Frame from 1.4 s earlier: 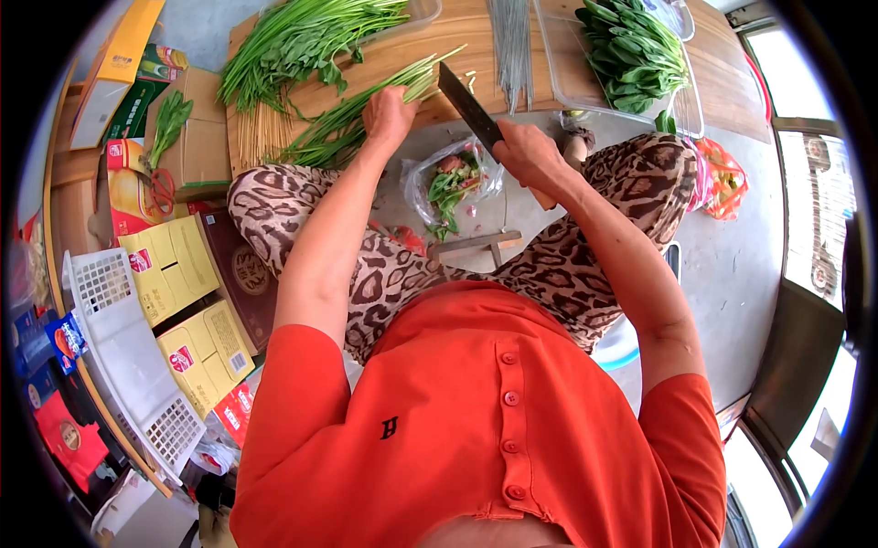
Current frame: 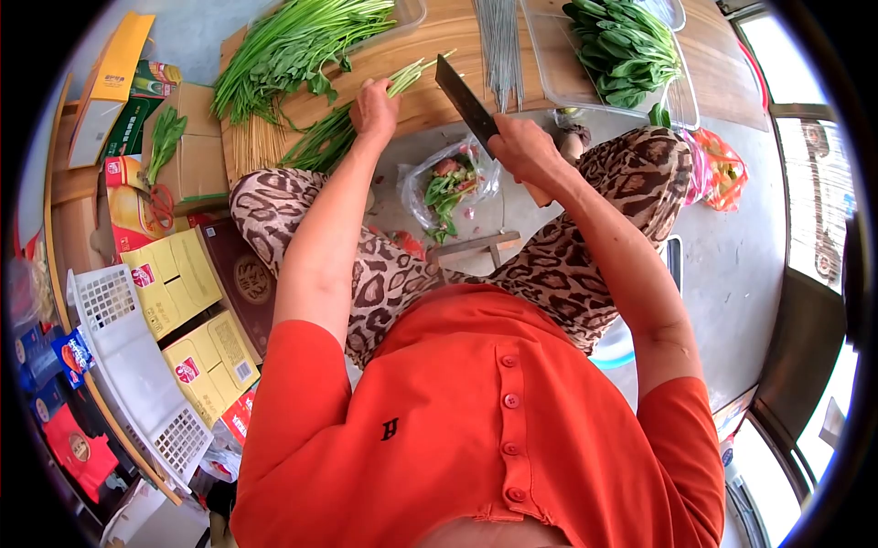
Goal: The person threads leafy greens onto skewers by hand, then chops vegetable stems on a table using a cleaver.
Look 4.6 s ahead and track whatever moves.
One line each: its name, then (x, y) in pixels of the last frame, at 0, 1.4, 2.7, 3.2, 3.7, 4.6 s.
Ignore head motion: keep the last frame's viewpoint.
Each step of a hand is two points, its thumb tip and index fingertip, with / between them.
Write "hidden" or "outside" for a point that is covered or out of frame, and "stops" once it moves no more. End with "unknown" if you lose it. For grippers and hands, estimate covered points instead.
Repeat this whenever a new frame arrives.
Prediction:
cleaver with wooden handle: (483, 123) (471, 133) (480, 127) (471, 134) (469, 135) (476, 130)
left hand: (401, 94)/(392, 86) (410, 106)/(402, 99) (405, 97)/(397, 94) (414, 107)/(404, 101) (416, 105)/(402, 99) (396, 91)/(386, 85)

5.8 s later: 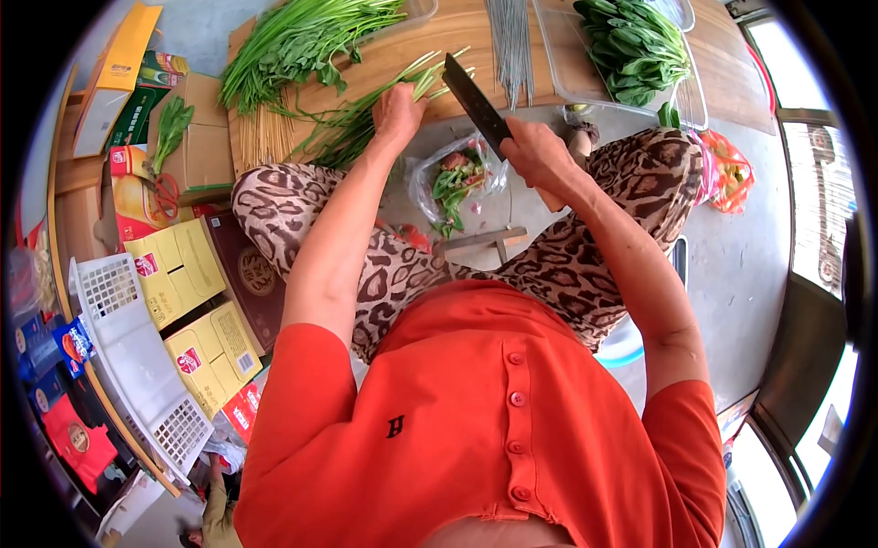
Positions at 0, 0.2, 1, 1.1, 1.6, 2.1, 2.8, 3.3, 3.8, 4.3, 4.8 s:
cleaver with wooden handle: (492, 126) (492, 129) (491, 134) (491, 134) (489, 133) (489, 126) (483, 123) (486, 119) (511, 107) (486, 120) (482, 121)
left hand: (427, 100)/(421, 94) (427, 100)/(420, 93) (430, 99)/(418, 95) (430, 100)/(418, 95) (431, 103)/(420, 92) (426, 97)/(418, 91) (420, 94)/(416, 84) (409, 63)/(402, 65) (439, 72)/(430, 63) (417, 96)/(409, 91) (418, 95)/(407, 91)
right hand: (508, 139)/(511, 139) (508, 142)/(511, 143) (508, 149)/(511, 149) (508, 149)/(511, 149) (507, 142)/(510, 141) (503, 139)/(507, 141) (494, 138)/(504, 136) (501, 131)/(502, 132) (522, 119)/(524, 123) (499, 134)/(504, 131) (500, 132)/(502, 128)

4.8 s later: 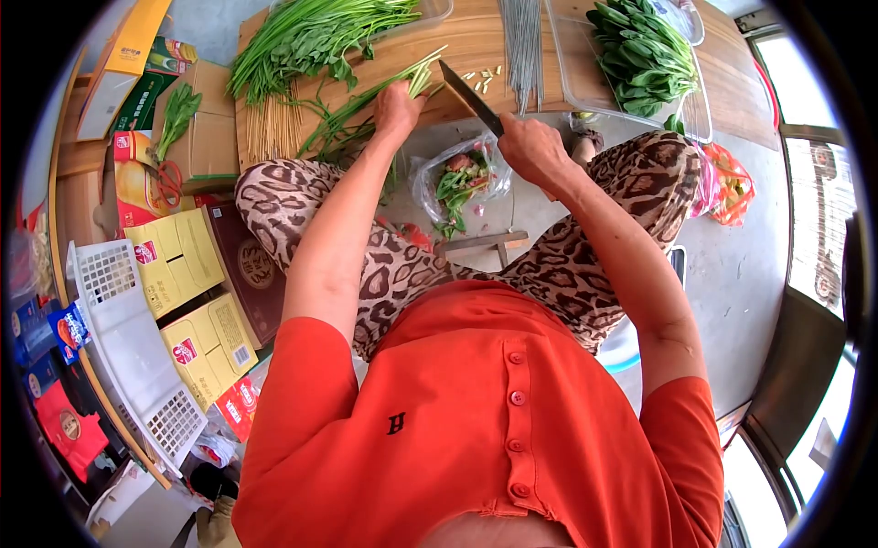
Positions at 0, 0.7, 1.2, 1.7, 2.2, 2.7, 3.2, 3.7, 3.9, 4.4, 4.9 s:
cleaver with wooden handle: (491, 123) (487, 117) (502, 117) (503, 115) (491, 122) (490, 123) (488, 118) (508, 114) (502, 114) (483, 118) (478, 116)
bunch of green chives: (359, 111) (363, 108) (368, 114) (369, 114) (372, 120) (371, 123) (374, 120) (377, 111) (374, 124) stops
left hand: (428, 95)/(417, 90) (428, 98)/(419, 92) (416, 74)/(406, 71) (417, 73)/(407, 70) (433, 94)/(423, 89) (434, 94)/(422, 90) (429, 91)/(419, 89) (428, 61)/(417, 56) (424, 78)/(414, 75) (426, 88)/(412, 86) (425, 88)/(414, 88)

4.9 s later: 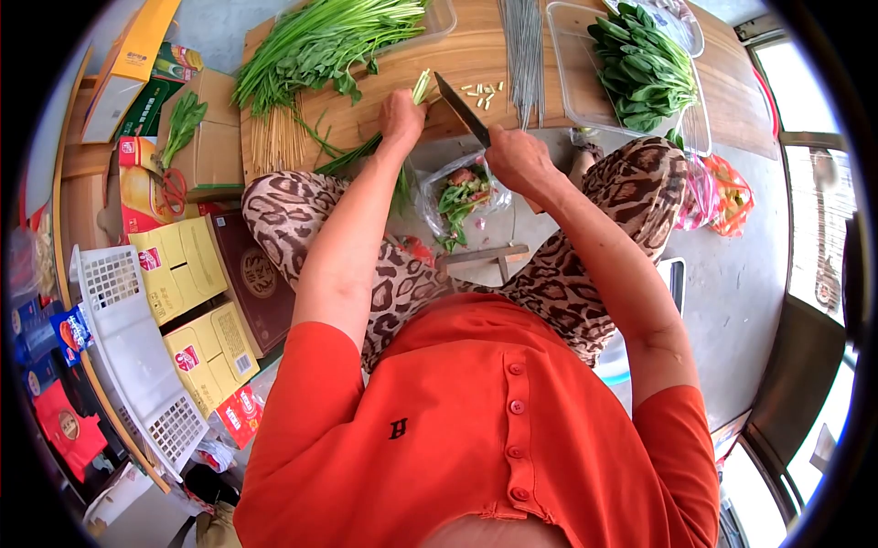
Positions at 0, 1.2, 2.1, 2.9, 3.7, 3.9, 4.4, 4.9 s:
cleaver with wooden handle: (480, 133) (503, 126) (505, 131) (515, 121) (506, 127) (504, 128) (497, 133) (494, 121)
bunch of green chives: (379, 145) (369, 128) (216, 129) (230, 120) (299, 122) (297, 123) (320, 116) (320, 116)
left hand: (428, 104)/(417, 104) (389, 82)/(389, 80) (267, 63)/(247, 54) (286, 88)/(292, 70) (364, 110)/(346, 77) (348, 119)/(339, 91) (320, 8)/(317, 5) (338, 7)/outside
right hand: (494, 149)/(500, 144) (516, 139)/(517, 138) (516, 140)/(515, 142) (530, 137)/(523, 135) unknown

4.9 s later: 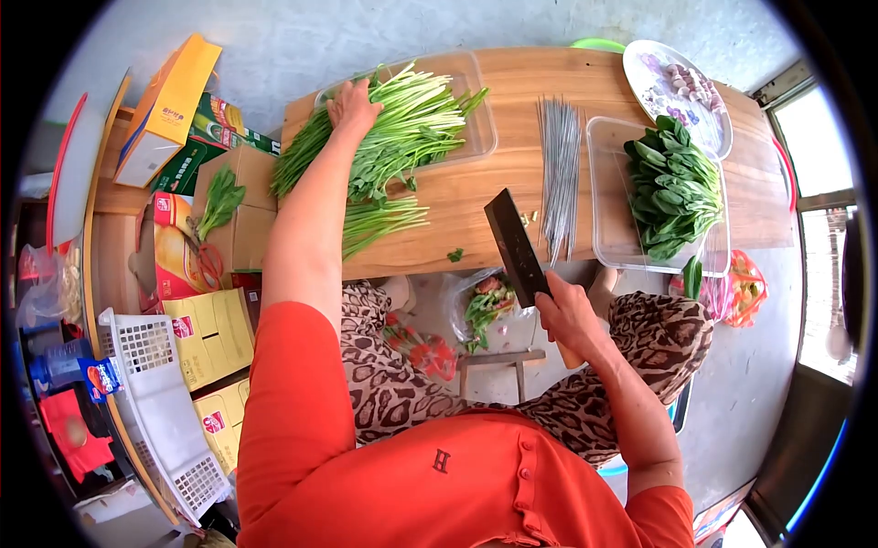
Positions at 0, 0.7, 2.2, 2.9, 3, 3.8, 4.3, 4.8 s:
cleaver with wooden handle: (527, 274) (527, 275) (531, 293) (523, 290) (519, 290) (515, 291) (533, 278) (537, 256)
bunch of green chives: hidden (359, 113) (346, 292) (426, 290) (425, 290) (427, 291) (439, 298) (441, 293)
left hand: (379, 105)/(367, 87) (411, 108)/(408, 90) (318, 195)/(305, 178) (462, 254)/(458, 251) (462, 253)/(457, 251) (462, 252)/(457, 249) (472, 262)/(467, 257) (479, 266)/(477, 261)
right hand: (541, 296)/(545, 297) (543, 295)/(546, 298) (542, 306)/(539, 311) (539, 306)/(541, 300) (536, 306)/(540, 300) (525, 306)/(535, 301) (546, 294)/(548, 289) (536, 281)/(541, 274)

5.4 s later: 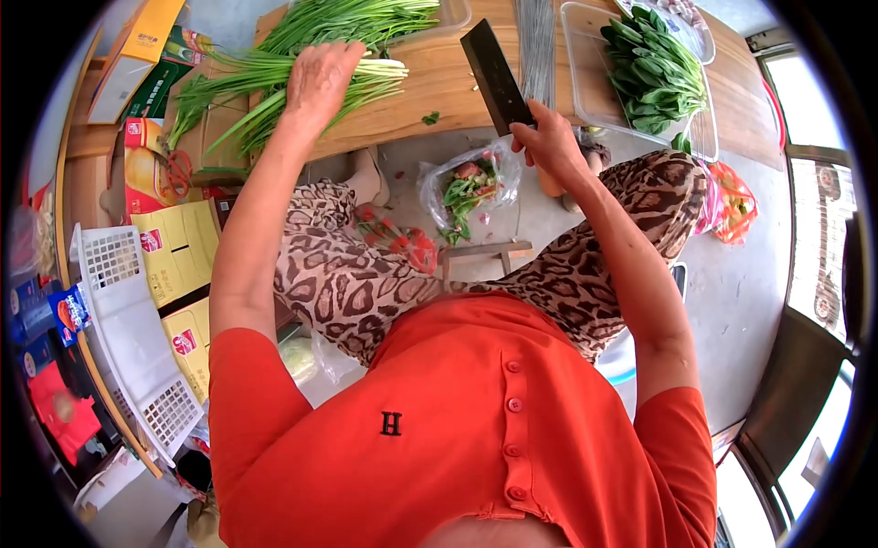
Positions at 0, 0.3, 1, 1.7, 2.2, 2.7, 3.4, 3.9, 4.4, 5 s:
cleaver with wooden handle: (510, 107) (505, 112) (531, 85) (514, 101) (507, 124) (512, 117) (517, 119) (522, 116) (519, 111) (513, 135)
bunch of green chives: (280, 71) (341, 108) (446, 162) (313, 100) (236, 120) (301, 116) (292, 110) (352, 105) (374, 107) (372, 110)
left hand: (345, 59)/(355, 54) (386, 88)/(390, 81) (483, 128)/(481, 126) (339, 80)/(347, 75) (278, 83)/(286, 76) (349, 109)/(342, 82) (322, 89)/(321, 82) (431, 87)/(413, 71) (433, 89)/(438, 77) (454, 104)/(456, 101)
right hand: (516, 127)/(518, 125) (513, 131)/(512, 126) (511, 108)/(516, 104) (511, 120)/(514, 118) (514, 148)/(511, 139) (521, 142)/(516, 131) (526, 144)/(522, 135) (527, 137)/(526, 131) (527, 136)/(526, 129) (526, 156)/(533, 150)

